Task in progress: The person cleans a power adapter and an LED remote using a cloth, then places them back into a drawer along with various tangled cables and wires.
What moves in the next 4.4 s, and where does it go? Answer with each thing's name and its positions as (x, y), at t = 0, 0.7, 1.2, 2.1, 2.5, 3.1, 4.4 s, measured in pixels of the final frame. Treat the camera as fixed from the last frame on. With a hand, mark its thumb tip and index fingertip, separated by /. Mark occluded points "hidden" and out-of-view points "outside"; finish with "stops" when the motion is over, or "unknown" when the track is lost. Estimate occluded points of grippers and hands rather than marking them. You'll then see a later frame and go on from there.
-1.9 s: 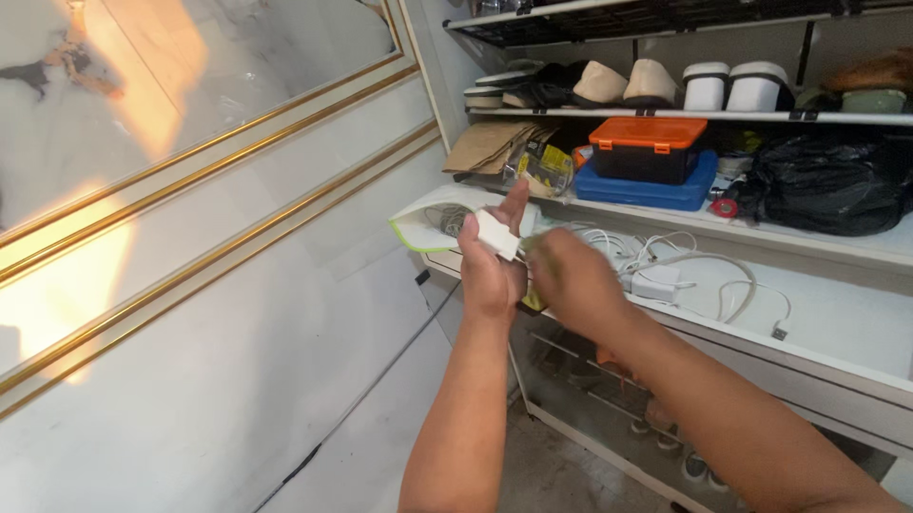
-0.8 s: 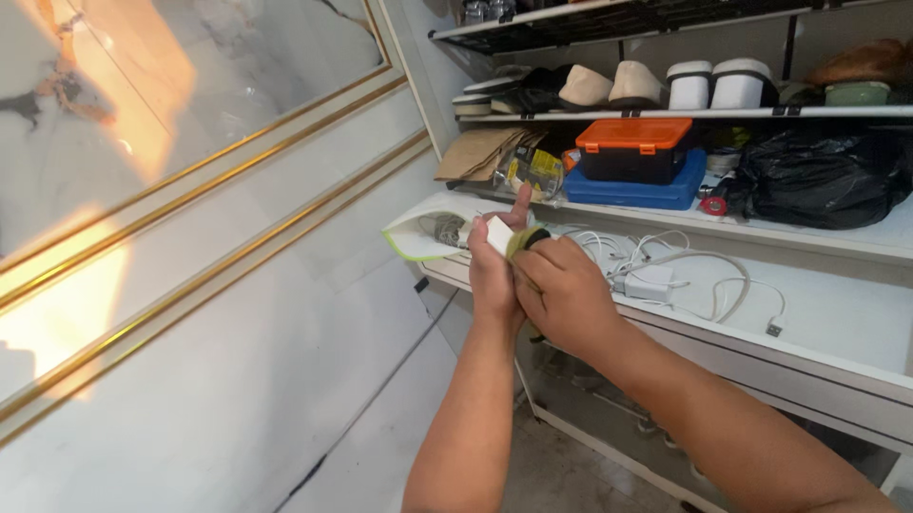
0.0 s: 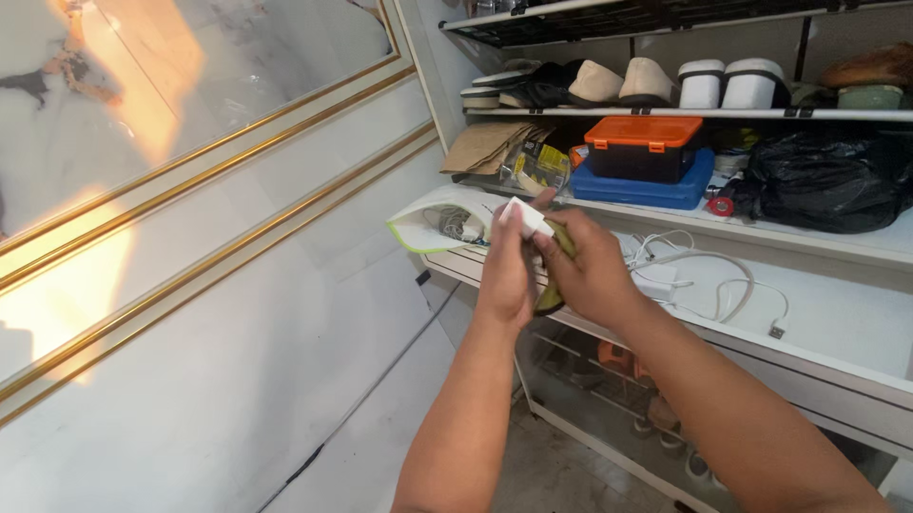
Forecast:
small white plug adapter: (526, 219) (531, 233) (529, 235) (525, 237) (528, 236) (507, 239) (512, 254)
olive green cloth: (558, 256) (565, 206) (530, 259) (588, 211) (549, 254) (542, 214) (528, 229)
left hand: (509, 207)/(532, 192) (518, 222)/(522, 233) (509, 227)/(525, 233) (500, 231)/(518, 240) (517, 232)/(526, 226) (479, 222)/(501, 218) (481, 238)/(524, 243)
right hand: (538, 242)/(541, 214) (546, 241)/(538, 225) (534, 229)/(528, 216) (630, 156)/(612, 170) (564, 209)/(542, 233) (514, 268)/(519, 260) (520, 226)/(531, 236)

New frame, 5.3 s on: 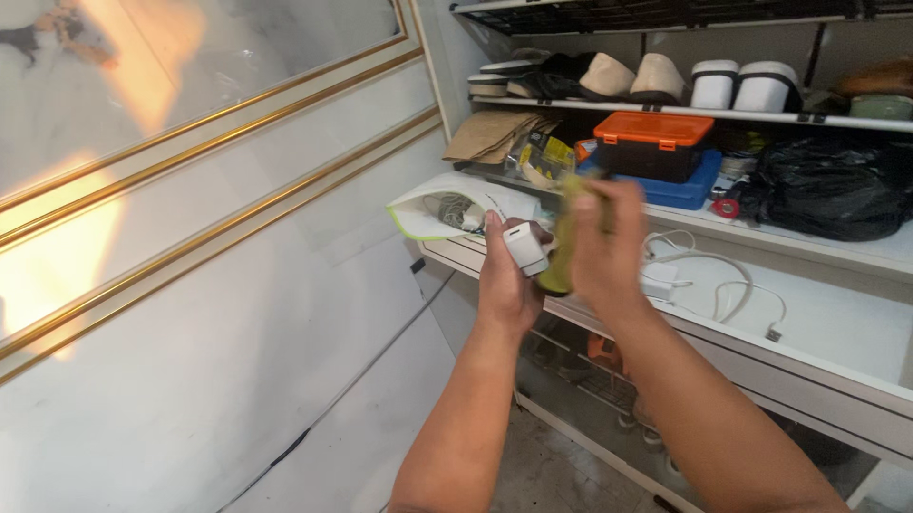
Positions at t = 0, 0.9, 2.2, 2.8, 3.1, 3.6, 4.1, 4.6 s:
small white plug adapter: (525, 249) (524, 226) (519, 220) (520, 231) (493, 229) (505, 242) hidden hidden
olive green cloth: (564, 239) (552, 246) (542, 243) (550, 233) (553, 273) (541, 269) (505, 241) (541, 270)
left hand: (485, 212)/(534, 222) (497, 213)/(521, 218) (486, 218)/(543, 191) (487, 223)/(541, 192) (452, 226)/(499, 198) (470, 233)/(527, 213) (508, 237)/(531, 236) (507, 243)/(528, 255)
right hand: (584, 201)/(586, 196) (540, 250)/(552, 246) (526, 263)/(532, 252) (585, 209)/(584, 208) (539, 272)/(551, 271) (527, 261)/(544, 245) (507, 244)/(514, 234) (522, 233)/(532, 239)

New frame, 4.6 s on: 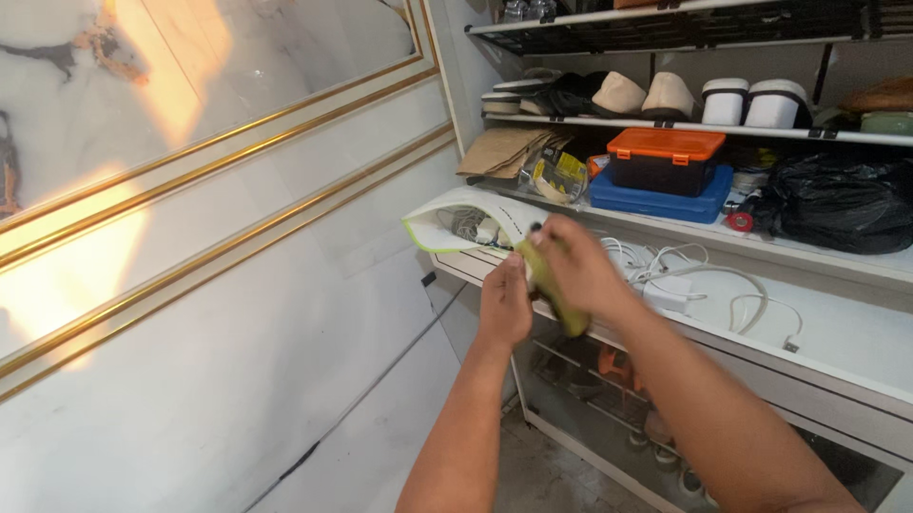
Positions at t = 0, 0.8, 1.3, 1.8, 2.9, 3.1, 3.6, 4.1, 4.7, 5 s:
small white plug adapter: hidden (521, 236) (534, 241) hidden (546, 258) (525, 237) (545, 250) (529, 256) (525, 248) (541, 246)
olive green cloth: (549, 285) (550, 273) (560, 282) (537, 243) (574, 296) (577, 269) (584, 265) (591, 269) (553, 267) (573, 260)
left hand: (516, 258)/(536, 271) (503, 231)/(529, 214) (530, 241)/(538, 222) (539, 260)/(544, 232) (542, 243)/(567, 217) (539, 235)/(536, 216) (520, 234)/(540, 223) (509, 226)/(521, 226) (490, 229)/(527, 226) (515, 231)/(541, 234)
right hand: (530, 248)/(540, 254) (544, 283)/(558, 259) (554, 274)/(573, 257) (544, 239)/(550, 234) (562, 239)/(551, 241) (582, 230)/(576, 235) (574, 250)/(582, 240) (575, 248)/(584, 256) (544, 273)/(560, 259) (557, 259)/(571, 251)

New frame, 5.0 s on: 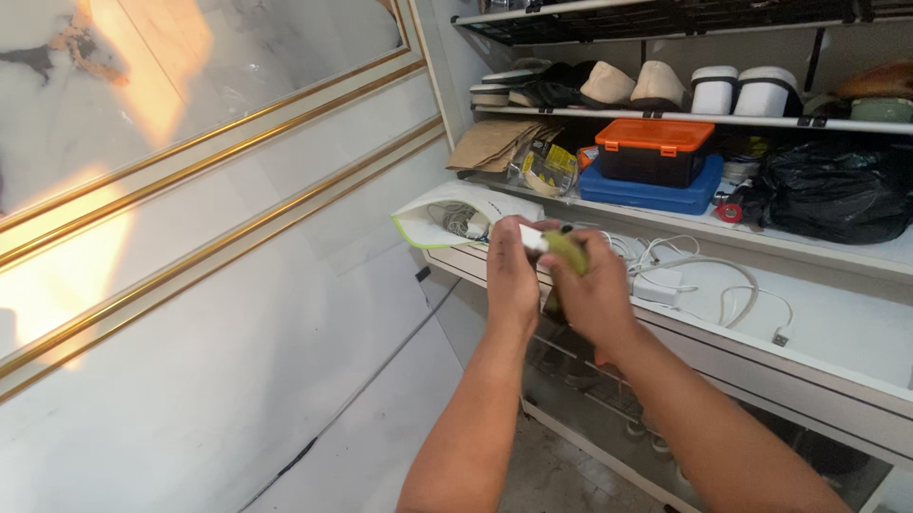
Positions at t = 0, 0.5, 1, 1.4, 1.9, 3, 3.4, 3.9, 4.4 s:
small white plug adapter: (532, 238) (519, 238) (533, 242) (527, 243) (501, 238) (475, 250) (450, 250) (451, 228) hidden
olive green cloth: (565, 252) (545, 268) (557, 257) (547, 258) (519, 245) (499, 258) (479, 256) (538, 199) (567, 192)
left hand: (506, 224)/(532, 227) (486, 223)/(517, 220) (514, 220)/(527, 228) (505, 219)/(523, 236) (483, 230)/(499, 229) (485, 263)/(475, 258) (442, 255)/(454, 246) (460, 234)/(434, 218) (461, 221)/(444, 215)
right hand: (549, 251)/(562, 243) (554, 257)/(554, 247) (568, 246)/(578, 246) (567, 229)/(569, 230) (526, 239)/(532, 238) (492, 216)/(497, 217) (472, 254)/(480, 238) (537, 173)/(544, 176) (566, 154)/(575, 156)

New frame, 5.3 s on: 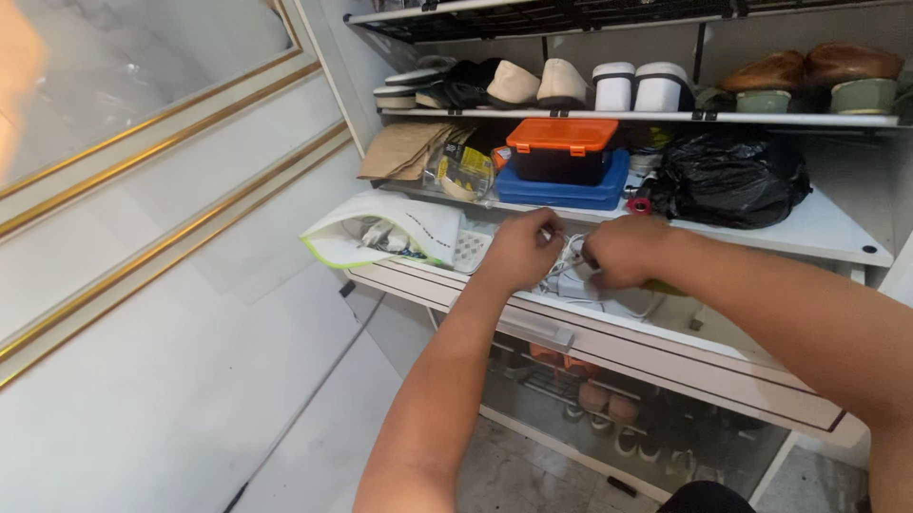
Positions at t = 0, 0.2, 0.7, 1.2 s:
olive green cloth: (659, 286) (660, 291) (663, 301) (640, 287)
white charger block: hidden hidden (576, 283) (563, 252)
tangled white cables: (568, 265) (571, 262) (535, 245) hidden
left hand: (563, 240)/(558, 230) (562, 253)/(563, 242) (568, 304)/(576, 271) (572, 273)/(562, 241)
right hand: (601, 285)/(601, 271) (595, 300)/(598, 274) (589, 307)/(599, 276) (572, 246)/(593, 258)

